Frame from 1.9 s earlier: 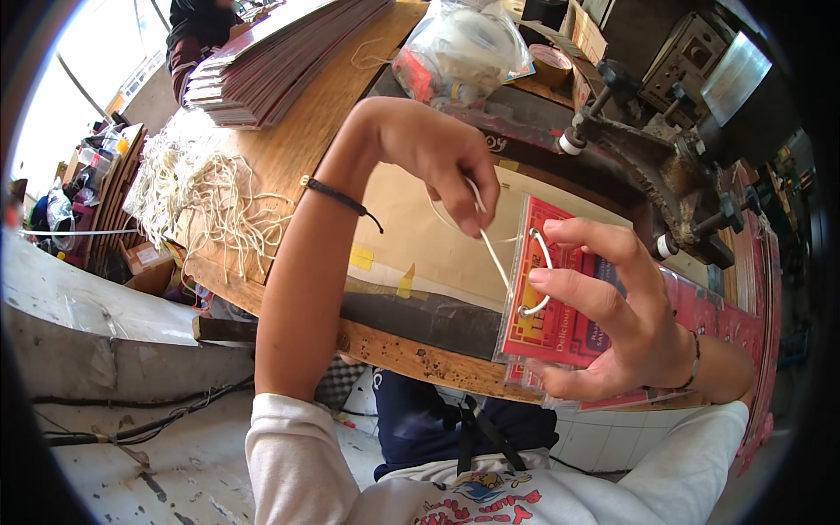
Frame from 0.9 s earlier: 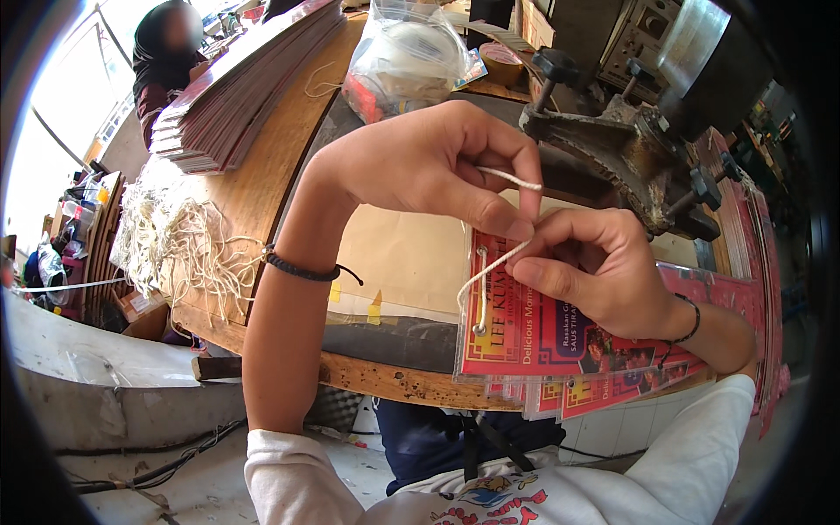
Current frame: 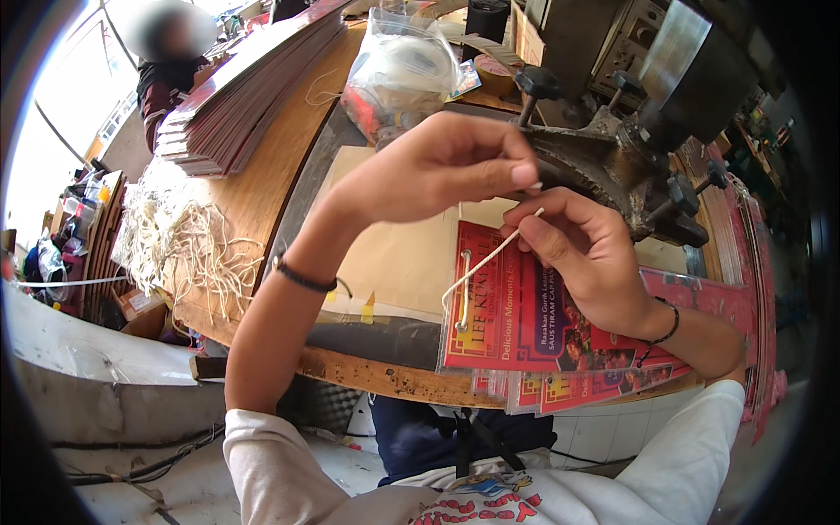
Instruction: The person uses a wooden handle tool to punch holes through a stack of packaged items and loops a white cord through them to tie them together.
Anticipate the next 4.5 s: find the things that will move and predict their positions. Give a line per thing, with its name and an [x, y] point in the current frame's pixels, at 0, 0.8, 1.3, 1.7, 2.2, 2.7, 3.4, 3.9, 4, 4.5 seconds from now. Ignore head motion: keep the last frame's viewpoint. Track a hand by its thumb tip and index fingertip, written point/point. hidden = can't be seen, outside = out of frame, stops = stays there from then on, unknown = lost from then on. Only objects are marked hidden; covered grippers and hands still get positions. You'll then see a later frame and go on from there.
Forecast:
white cord: [466, 278] [467, 277] [469, 273] [468, 274] [463, 274] [486, 265] [488, 274] [502, 258] [489, 244] [476, 245]
left hand: [532, 180]/[529, 187] [527, 213]/[525, 214] [515, 218]/[512, 221] [518, 228]/[509, 232] [513, 233]/[522, 229] [455, 318]/[524, 239] [434, 192]/[460, 180] [467, 297]/[466, 273] [457, 281]/[443, 261] [469, 214]/[467, 195]
right hand: [528, 227]/[510, 223] [524, 242]/[538, 207] [531, 226]/[536, 225] [532, 232]/[536, 225] [530, 233]/[534, 221] [534, 250]/[543, 240] [567, 231]/[561, 223] [559, 225]/[555, 218] [549, 237]/[548, 227] [531, 241]/[532, 234]

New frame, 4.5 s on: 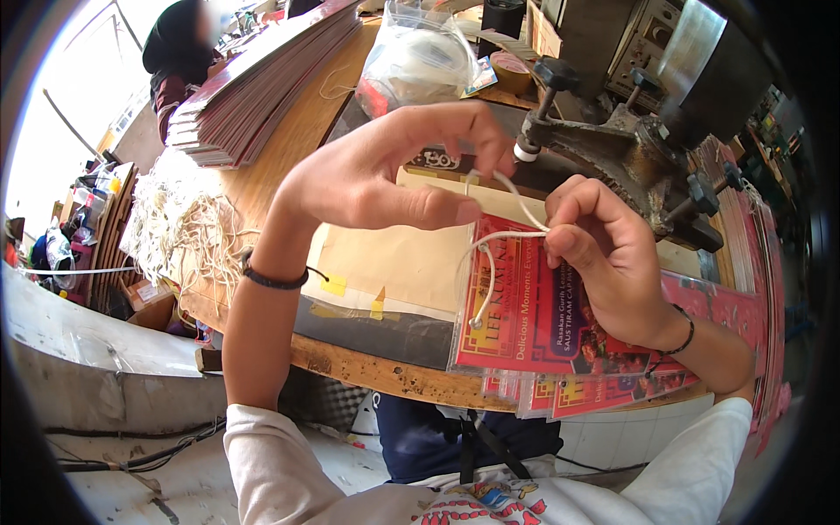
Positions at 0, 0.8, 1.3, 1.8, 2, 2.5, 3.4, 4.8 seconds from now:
red printed hanging strip: [610, 339] [610, 339] [610, 339] [610, 339] [610, 339] [633, 334] [653, 365] [620, 370]
white cord: [492, 239] [491, 259] [489, 264] [489, 264] [486, 274] [493, 259] [536, 226] [511, 220]
left hand: [486, 205]/[484, 187] [522, 200]/[523, 195] [542, 225]/[539, 221] [530, 229]/[515, 239] [518, 236]/[512, 242] [515, 205]/[515, 217] [528, 231]/[525, 210] [515, 245]/[503, 214]
right hand: [548, 237]/[550, 231] [557, 217]/[563, 209] [566, 218]/[565, 201] [544, 235]/[545, 215] [540, 242]/[538, 230] [548, 226]/[560, 207] [562, 230]/[577, 213] [537, 227]/[529, 209]

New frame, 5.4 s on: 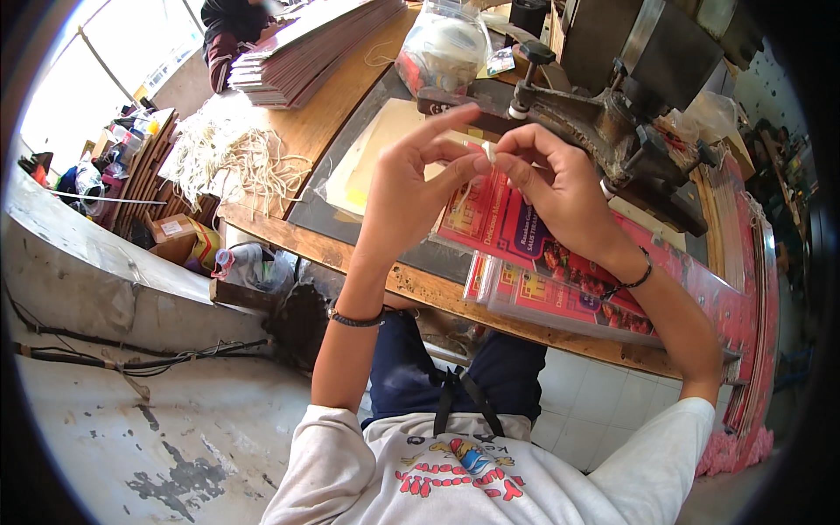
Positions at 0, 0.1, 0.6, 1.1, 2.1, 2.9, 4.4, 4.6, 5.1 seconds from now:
white cord: [488, 154] [490, 150] [481, 154] [485, 150] [498, 155] [469, 169] [482, 162] [491, 159] [498, 179]
left hand: [481, 160]/[481, 146] [481, 160]/[482, 155] [483, 158]/[479, 161] [486, 154]/[486, 151] [487, 161]/[495, 150] [496, 169]/[496, 153] [481, 167]/[480, 149] [483, 170]/[481, 153] [488, 192]/[476, 187]
right hand: [500, 161]/[498, 154] [498, 162]/[496, 155] [498, 171]/[503, 158] [497, 175]/[500, 157] [505, 164]/[501, 150] [510, 161]/[514, 156] [503, 162]/[498, 151] [508, 152]/[504, 145] [515, 150]/[514, 156]

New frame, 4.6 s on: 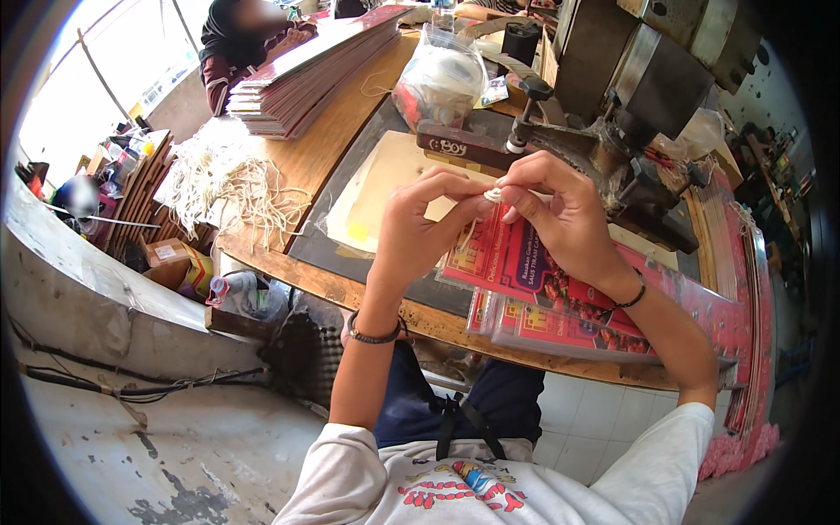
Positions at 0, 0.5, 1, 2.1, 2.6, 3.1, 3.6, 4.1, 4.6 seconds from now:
red printed hanging strip: [577, 289] [577, 300] [578, 291] [568, 327] [777, 396] [758, 333] [761, 315] hidden hidden
white cord: [492, 196] [499, 216] [476, 203] [406, 206] [793, 266] hidden hidden hidden hidden
left hand: [484, 206]/[481, 190] [490, 229]/[478, 224] [450, 189]/[456, 191] [406, 209]/[400, 207] [413, 225]/[407, 216] [408, 225]/[404, 218] [431, 241]/[422, 230] [420, 230]/[413, 218] [294, 189]/[297, 185]
right hand: [510, 190]/[505, 182] [516, 188]/[514, 192] [511, 207]/[513, 196] [633, 448]/[665, 375] unknown

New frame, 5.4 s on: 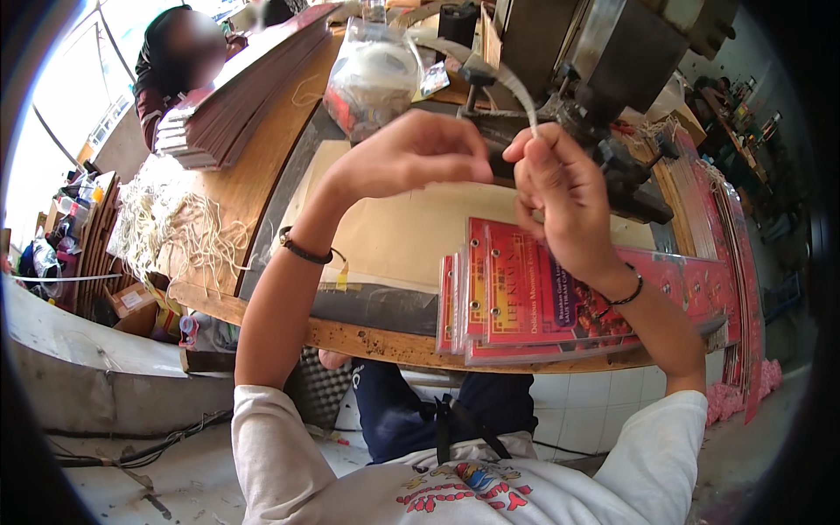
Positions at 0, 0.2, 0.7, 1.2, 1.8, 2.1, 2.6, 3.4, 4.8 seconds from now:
red printed hanging strip: [597, 299] [592, 297] [602, 285] [601, 310] [599, 317] [595, 316] [599, 324] [609, 302] [600, 301]
white cord: [532, 121] [545, 116] [549, 207] [506, 225] [506, 213] [511, 240] [501, 224] [534, 230] [509, 233]
left hand: [485, 183]/[480, 171] [495, 263]/[492, 220] [505, 255]/[497, 216] [492, 262]/[498, 222] [494, 262]/[501, 214] [474, 294]/[506, 220] [480, 290]/[500, 221] [508, 239]/[526, 229] [501, 242]/[506, 240]
right hand: [532, 146]/[507, 164] [536, 141]/[500, 153] [579, 208]/[557, 191] [519, 236]/[523, 227] [522, 228]/[528, 224] [524, 242]/[530, 233] [516, 236]/[520, 224] [548, 226]/[550, 213] [518, 246]/[519, 229]

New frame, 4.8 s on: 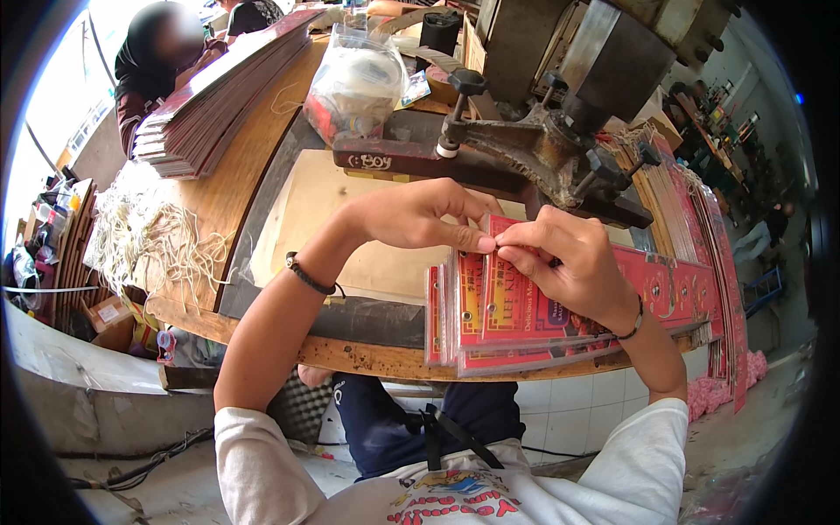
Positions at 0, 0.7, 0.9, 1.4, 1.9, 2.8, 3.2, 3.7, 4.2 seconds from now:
left hand: [491, 253]/[495, 251] [480, 275]/[495, 262] [481, 275]/[497, 262] [482, 277]/[495, 261] [483, 277]/[492, 261] [484, 274]/[497, 259] [485, 273]/[495, 259] [487, 272]/[497, 261] [480, 265]/[495, 263]

